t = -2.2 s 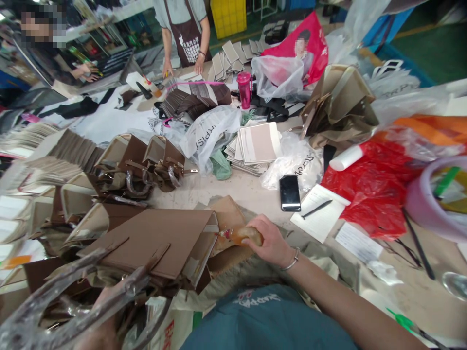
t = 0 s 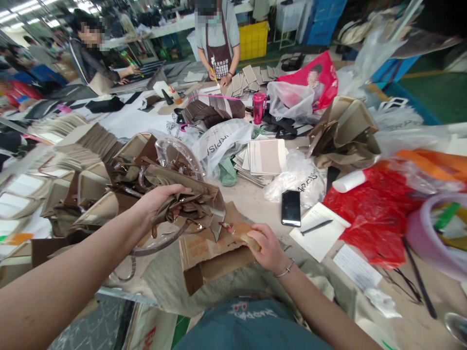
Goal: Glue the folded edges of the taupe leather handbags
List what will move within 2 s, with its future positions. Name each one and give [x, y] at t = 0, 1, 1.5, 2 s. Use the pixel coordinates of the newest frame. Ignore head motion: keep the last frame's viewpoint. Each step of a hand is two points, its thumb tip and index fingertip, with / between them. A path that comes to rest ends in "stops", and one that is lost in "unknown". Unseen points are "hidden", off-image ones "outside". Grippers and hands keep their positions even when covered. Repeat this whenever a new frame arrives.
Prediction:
amber glue squeeze bottle: [244, 235] [254, 221] [252, 208] [252, 212]
right hand: [249, 242]/[246, 235] [257, 231]/[261, 222] [255, 220]/[259, 211] [254, 222]/[257, 213]

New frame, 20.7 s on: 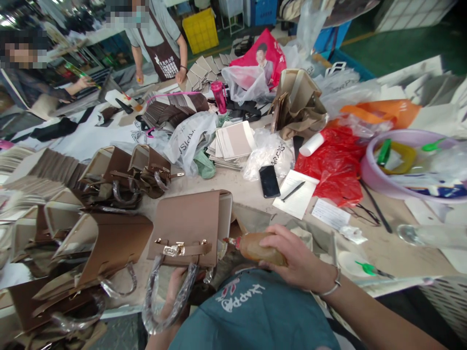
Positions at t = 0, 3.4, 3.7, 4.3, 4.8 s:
taupe leather handbag: hidden [173, 225] [182, 207] stops
amber glue squeeze bottle: [257, 248] [247, 225] [248, 228] [247, 234] [249, 227]
right hand: [262, 261]/[261, 246] [249, 226]/[251, 219] [250, 235]/[250, 225] [259, 241]/[247, 239] [254, 236]/[252, 226]

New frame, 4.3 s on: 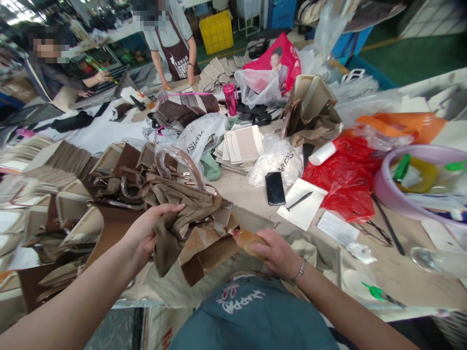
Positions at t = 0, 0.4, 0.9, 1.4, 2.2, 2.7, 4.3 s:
taupe leather handbag: [186, 209] [186, 206] [189, 205] [190, 206] [193, 201] [195, 200] hidden
amber glue squeeze bottle: [250, 242] [252, 235] [254, 228] [252, 240] [260, 221] [264, 213] [264, 210]
left hand: [185, 211]/[190, 209] [186, 207]/[190, 209] [186, 205]/[190, 206] [185, 207]/[189, 204] [190, 194]/[192, 195] [190, 194]/[190, 193] unknown
right hand: [261, 251]/[249, 247] [256, 245]/[255, 235] [257, 237]/[257, 227] [256, 250]/[255, 238] [263, 233]/[267, 222] [263, 228]/[269, 214] [264, 216]/[271, 206]

